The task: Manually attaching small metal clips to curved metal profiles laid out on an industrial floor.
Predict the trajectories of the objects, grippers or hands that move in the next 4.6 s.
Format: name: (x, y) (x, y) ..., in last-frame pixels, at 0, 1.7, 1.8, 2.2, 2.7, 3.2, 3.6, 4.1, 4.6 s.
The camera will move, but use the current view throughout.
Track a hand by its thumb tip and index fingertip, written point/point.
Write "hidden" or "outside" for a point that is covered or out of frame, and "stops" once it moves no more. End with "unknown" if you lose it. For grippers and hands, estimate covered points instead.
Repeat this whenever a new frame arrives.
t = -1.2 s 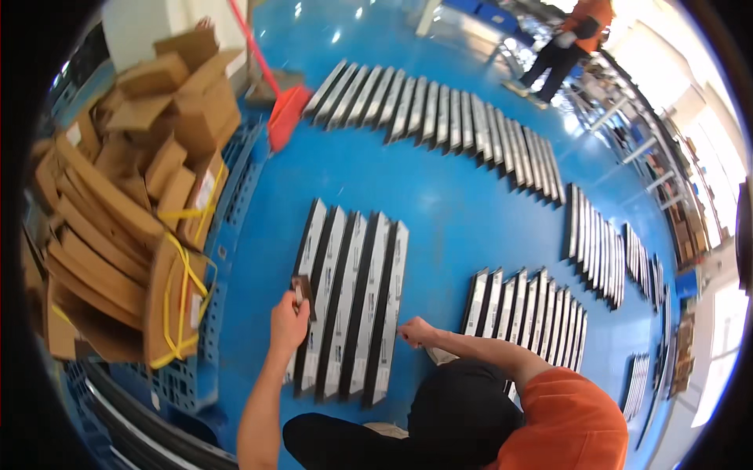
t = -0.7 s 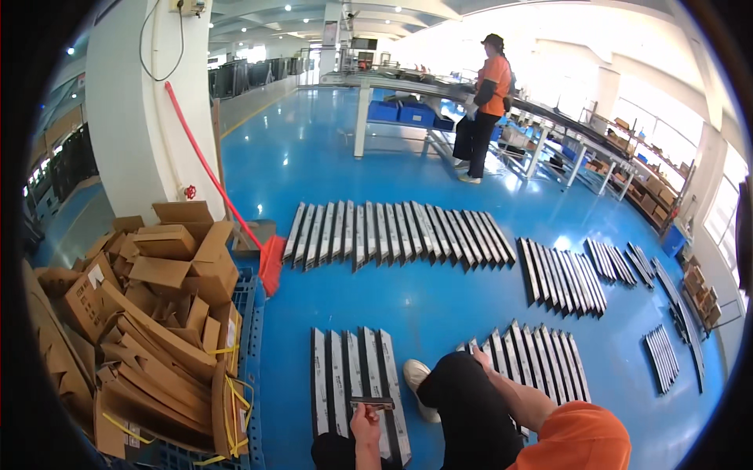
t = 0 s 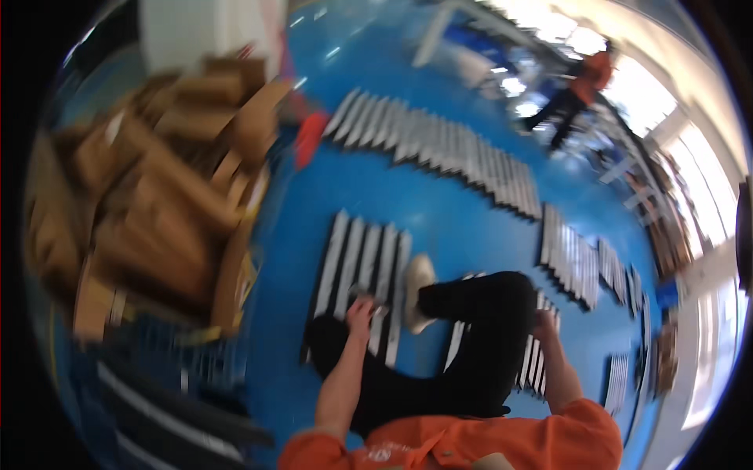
small metal clip jig: (367, 301) (337, 232) (336, 232) (337, 231) (336, 232) (351, 235) stops
thin dark hand tool: hidden (339, 223) (339, 224) (346, 223) (345, 227) (362, 227) stops
left hand: (370, 302)/(370, 300) (343, 238)/(342, 240) (343, 238)/(342, 240) (343, 237)/(341, 240) (342, 237)/(341, 239) (360, 242)/(359, 243) stops
right hand: (535, 308)/(531, 312) (341, 223)/(339, 222) (341, 223)/(339, 222) (343, 225)/(342, 223) (354, 236)/(353, 234) (361, 229)/(359, 226) stops

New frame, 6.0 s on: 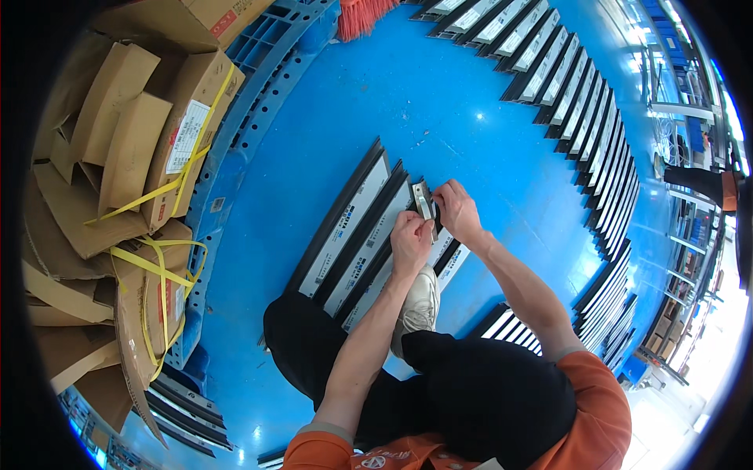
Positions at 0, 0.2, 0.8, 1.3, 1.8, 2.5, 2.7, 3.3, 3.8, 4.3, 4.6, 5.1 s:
small metal clip jig: (424, 206) (420, 206) (422, 207) (450, 215) (447, 217) (450, 219) (465, 230) (464, 235) (463, 236) (462, 236) (463, 235) (443, 243)
thin dark hand tool: (437, 200) (449, 210) (453, 260) (467, 210) (468, 219) (484, 270) (494, 241) (477, 231) (476, 232) (475, 235) (475, 236) (492, 317)
left hand: (430, 225)/(427, 226) (428, 225)/(425, 227) (432, 227)/(427, 228) (455, 235)/(451, 238) (454, 236)/(450, 239) (458, 238)/(453, 240) (469, 249)/(465, 251) (470, 254)/(465, 259) (469, 256)/(465, 260) (468, 255)/(464, 259) (470, 255)/(466, 259) (444, 263)/(438, 263)
right hand: (437, 201)/(435, 195) (442, 209)/(441, 204) (455, 258)/(456, 257) (461, 209)/(463, 206) (465, 218)/(463, 211) (482, 268)/(485, 268) (483, 241)/(488, 239) (475, 230)/(473, 226) (475, 230)/(474, 227) (477, 236)/(476, 232) (477, 245)/(474, 241) (488, 319)/(489, 319)

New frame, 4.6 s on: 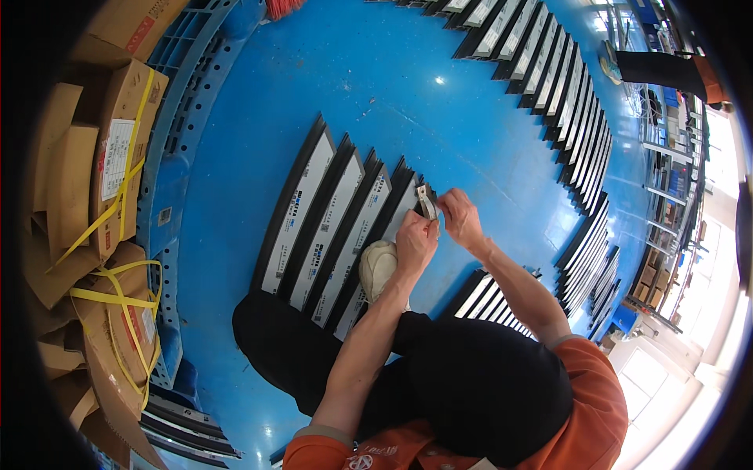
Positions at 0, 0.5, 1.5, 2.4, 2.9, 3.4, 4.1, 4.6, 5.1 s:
small metal clip jig: (427, 206) (404, 217) (456, 325) (464, 399) (394, 444) (359, 448) (348, 451) stops
thin dark hand tool: (440, 204) (470, 286) hidden hidden hidden hidden hidden hidden hidden
curved metal profile with white film: hidden hidden hidden (288, 452) (288, 452) (288, 452) (294, 444) (293, 433) (303, 448)
left hand: (437, 225)/(433, 230) (407, 239)/(402, 239) (453, 333)/(445, 325) (465, 401)/(460, 396) (394, 444)/(395, 441) (358, 448)/(359, 446) (349, 452)/(350, 449) (353, 452)/(354, 449) (359, 449)/(359, 447)
right hand: (443, 214)/(440, 210) (466, 290)/(468, 289) (373, 444)/(365, 448) (290, 419)/(290, 416) (255, 442)/(251, 437) (241, 450)/(239, 446) (310, 435)/(306, 430) (310, 428)/(310, 423) (330, 457)/(329, 457)

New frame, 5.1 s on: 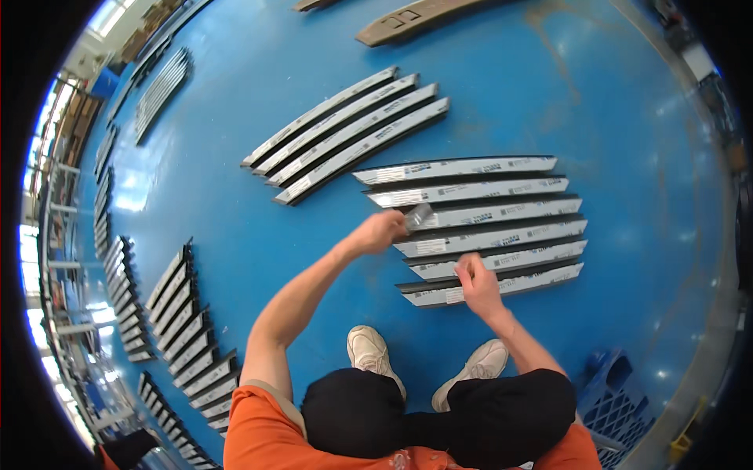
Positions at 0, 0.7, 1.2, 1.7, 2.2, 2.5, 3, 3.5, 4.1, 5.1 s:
small metal clip jig: (415, 219) (377, 184) (370, 178) (370, 177) (368, 176) (367, 175) (368, 178) (368, 184) (366, 176) (361, 175)
thin dark hand tool: hidden (342, 170) (351, 173) (353, 174) (354, 180) (355, 180) (355, 181) (353, 191) (349, 182) (348, 181)
curved metal profile with white film: (455, 168) (455, 168) (455, 168) (455, 168) (455, 168) (455, 168) (455, 168) (446, 158) (449, 159) (440, 150)
left hand: (397, 229)/(397, 230) (348, 181)/(349, 178) (352, 179)/(353, 176) (352, 180)/(352, 176) (357, 184)/(355, 180) (372, 219)/(370, 213) (356, 181)/(354, 177) (352, 191)/(351, 191) (351, 181)/(349, 180) (349, 180)/(347, 180)
right hand: (455, 274)/(459, 273) (386, 194)/(391, 196) (380, 182)/(385, 187) (380, 182)/(385, 185) (379, 182)/(385, 186) (380, 181)/(386, 184) (379, 182)/(384, 186) (380, 186)/(387, 190) (376, 179)/(385, 182) (371, 178)/(380, 181)

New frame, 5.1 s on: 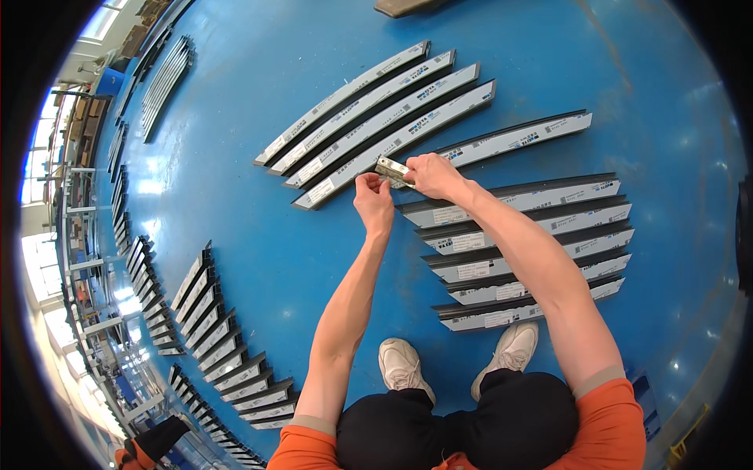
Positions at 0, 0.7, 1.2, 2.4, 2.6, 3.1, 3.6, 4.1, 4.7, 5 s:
small metal clip jig: (395, 173) (399, 172) (420, 206) (418, 205) (416, 204) (416, 204) (417, 205) (416, 210) (419, 210) (422, 214)
thin dark hand tool: (381, 181) (393, 200) (401, 214) (399, 206) (399, 208) (401, 211) (404, 214) (406, 227) (406, 217) (408, 217)
left hand: (382, 180)/(379, 180) (419, 205)/(419, 203) (400, 221)/(399, 217) (398, 216)/(398, 211) (400, 214)/(403, 210) (401, 214)/(405, 210) (404, 217)/(402, 213) (409, 232)/(406, 227) (410, 220)/(404, 215) (410, 221)/(406, 217)
right hand: (408, 176)/(418, 180) (408, 174)/(417, 176) (431, 215)/(439, 217) stops

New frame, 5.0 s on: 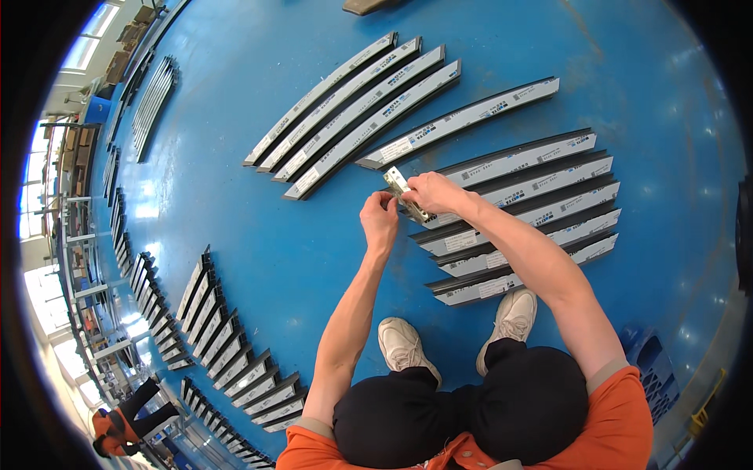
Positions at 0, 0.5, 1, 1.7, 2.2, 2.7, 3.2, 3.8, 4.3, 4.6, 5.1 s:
small metal clip jig: (405, 193) (403, 187) (401, 189) (423, 203) (423, 209) (419, 209) (417, 210) (431, 225) (431, 239) stops
thin dark hand tool: (392, 197) (391, 195) (390, 196) (396, 231) (410, 216) (411, 215) (410, 219) (412, 262) (419, 245) stops
left hand: (394, 201)/(390, 198) (392, 198)/(390, 197) (391, 198)/(389, 198) (396, 234)/(393, 232) (409, 224)/(412, 218) (411, 223)/(413, 218) (410, 223)/(410, 218) (411, 263)/(407, 259) (419, 250)/(422, 245) stops
right hand: (409, 196)/(420, 196) (409, 193)/(418, 195) (410, 194)/(418, 195) (431, 212)/(440, 213) (432, 216)/(442, 218) (429, 215)/(438, 216) (427, 215)/(439, 216) (439, 235)/(450, 237) (443, 247)/(452, 248) stops

